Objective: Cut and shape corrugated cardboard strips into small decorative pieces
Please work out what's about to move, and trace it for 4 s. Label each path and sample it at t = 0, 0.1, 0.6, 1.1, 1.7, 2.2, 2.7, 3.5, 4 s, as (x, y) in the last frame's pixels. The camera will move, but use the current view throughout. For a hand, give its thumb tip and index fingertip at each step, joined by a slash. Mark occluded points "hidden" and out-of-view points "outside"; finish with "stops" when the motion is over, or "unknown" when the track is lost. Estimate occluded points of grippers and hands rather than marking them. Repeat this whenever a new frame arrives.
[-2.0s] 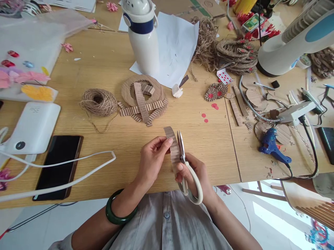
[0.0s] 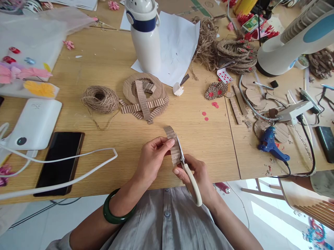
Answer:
white-handled scissors: (186, 168) (186, 168) (192, 165) (213, 146) (216, 148) stops
ridged corrugated cardboard strip: (174, 145) (174, 145) (173, 141) (167, 138) (170, 142) (169, 138) (169, 135) (137, 95) (136, 100)
left hand: (175, 140)/(172, 147) (175, 140)/(172, 147) (173, 138)/(172, 143) (164, 134)/(170, 139) (169, 155)/(170, 155) (159, 154)/(159, 146) (154, 149)/(153, 141) (132, 126)/(132, 119) (162, 157)/(161, 134)
right hand: (170, 170)/(180, 171) (171, 169)/(180, 171) (177, 164)/(182, 163) (214, 153)/(212, 140) (169, 132)/(166, 137) (177, 123)/(175, 127) (181, 120)/(180, 128) (139, 76)/(143, 81) (204, 127)/(204, 125)

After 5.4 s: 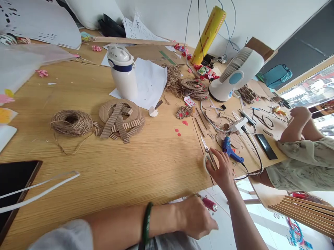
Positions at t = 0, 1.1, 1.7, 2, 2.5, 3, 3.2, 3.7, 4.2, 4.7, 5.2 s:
white-handled scissors: (209, 154) (195, 155) stops
long flat cardboard strip: (201, 126) (201, 126) (204, 131) (205, 130) (204, 120) (147, 146) stops
cardboard rosettes with red centers: (184, 112) (184, 112) (184, 112) (184, 112) (184, 112) (184, 112) (182, 113) (183, 113) (183, 114) (179, 110) (131, 109)
left hand: (211, 224)/(213, 221) (179, 163)/(184, 164) (171, 154)/(176, 153) (171, 154)/(176, 153) (172, 153)/(176, 152) (156, 139)/(160, 140) (158, 138)/(162, 140) (160, 139)/(163, 141) (162, 141)/(164, 142) stops
right hand: (210, 160)/(210, 149) (204, 127)/(205, 125) (207, 130)/(207, 127) (205, 132)/(210, 127) (206, 130)/(205, 128) (175, 127)/(176, 119) (182, 116)/(188, 104) (182, 116)/(183, 108) (183, 117)/(181, 108) (173, 111)/(177, 110) (130, 107)/(133, 106)

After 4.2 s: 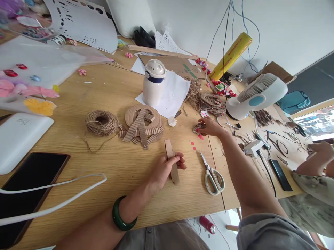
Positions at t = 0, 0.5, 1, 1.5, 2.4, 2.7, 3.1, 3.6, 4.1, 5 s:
white-handled scissors: (211, 173) (211, 173) (211, 173) (211, 173) (211, 173) (211, 173) (211, 173) (211, 173) (211, 169) (219, 158)
cardboard rosettes with red centers: (200, 128) (199, 126) (155, 118) (150, 120) stops
small red paper dots: (200, 136) (200, 136) (200, 136) (200, 136) (200, 136) (194, 145) (193, 145) (191, 138) stops
left hand: (181, 156)/(182, 156) (181, 157)/(183, 157) (183, 158)/(183, 157) (182, 158)/(183, 157) (184, 158)/(184, 159) (184, 158)/(184, 159) (184, 158)/(184, 159) (180, 154)/(183, 155) (177, 150)/(182, 154) (170, 145)/(178, 149)
right hand: (199, 131)/(198, 122) (192, 125)/(196, 124) (155, 116)/(157, 115) (187, 111)/(182, 111) (207, 136)/(204, 131) (195, 152)/(193, 141) (192, 159)/(193, 149) (191, 147)/(188, 139) (210, 176)/(212, 165) (220, 165)/(217, 159)

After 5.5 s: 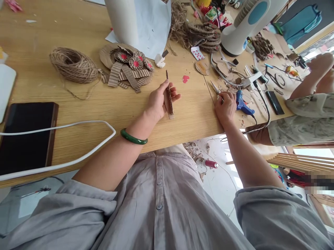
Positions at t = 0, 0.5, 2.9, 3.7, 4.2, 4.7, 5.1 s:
white-handled scissors: (219, 93) (220, 93) (223, 98) stops
long flat cardboard strip: (169, 94) (175, 90) hidden (177, 94) (179, 91) (179, 93) (183, 89)
shorter flat cardboard strip: (166, 99) hidden hidden (173, 99) (174, 96) (170, 98) (172, 95)
left hand: (169, 76)/(171, 85) (178, 75)/(177, 82) unknown

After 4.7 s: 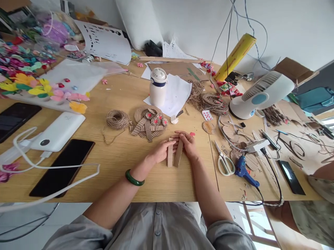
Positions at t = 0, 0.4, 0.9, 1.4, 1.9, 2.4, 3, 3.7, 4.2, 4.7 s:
long flat cardboard strip: (179, 151) (183, 149) (177, 149) (171, 138) (170, 140) (171, 139) (172, 138) (172, 138) (171, 139) (178, 154)
shorter flat cardboard strip: (170, 153) (171, 154) (172, 153) (167, 143) (166, 144) (166, 144) (167, 144) (167, 141) (165, 142) (171, 155)
left hand: (177, 140)/(181, 139) (179, 141)/(184, 141) (179, 141)/(183, 143) (168, 129)/(171, 126) (168, 128)/(171, 125) (169, 129)/(173, 128) (171, 130)/(174, 127) (173, 132)/(176, 132) (174, 133)/(175, 133) (184, 147)/(185, 151)
right hand: (180, 134)/(175, 132) (185, 131)/(179, 128) (181, 132)/(174, 130) (175, 138)/(174, 144) (172, 141)/(175, 148) (170, 143)/(178, 150) (169, 142)/(171, 149) (172, 138)/(178, 149) (189, 129)/(183, 135) (227, 166)/(224, 159)

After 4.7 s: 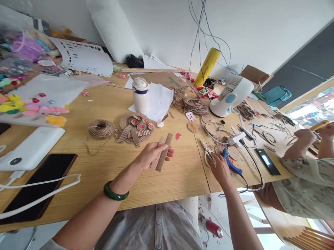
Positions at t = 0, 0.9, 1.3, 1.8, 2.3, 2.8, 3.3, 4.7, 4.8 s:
white-handled scissors: (208, 152) (219, 162) (188, 181) (178, 189) (177, 189) (176, 189) (177, 187) (182, 181) (192, 165)
long flat cardboard strip: (164, 152) (148, 178) (148, 186) (151, 190) (152, 190) (151, 191) (151, 191) (146, 193) (141, 190)
shorter flat cardboard strip: (157, 154) (140, 180) (141, 184) (144, 188) (145, 189) (143, 189) (145, 189) (140, 190) (135, 188)
left hand: (168, 145)/(171, 148) (154, 169)/(159, 173) (156, 176)/(160, 181) (160, 181)/(162, 190) (162, 182)/(163, 189) (160, 181)/(162, 188) (162, 180)/(164, 189) (158, 179)/(160, 185) (151, 174)/(155, 179)
right hand: (211, 158)/(209, 153) (224, 167)/(209, 152) (187, 186)/(178, 175) (174, 208)/(170, 192) (175, 209)/(173, 195) (175, 210)/(172, 197) (176, 209)/(172, 195) (174, 184)/(177, 182) (186, 168)/(188, 164)

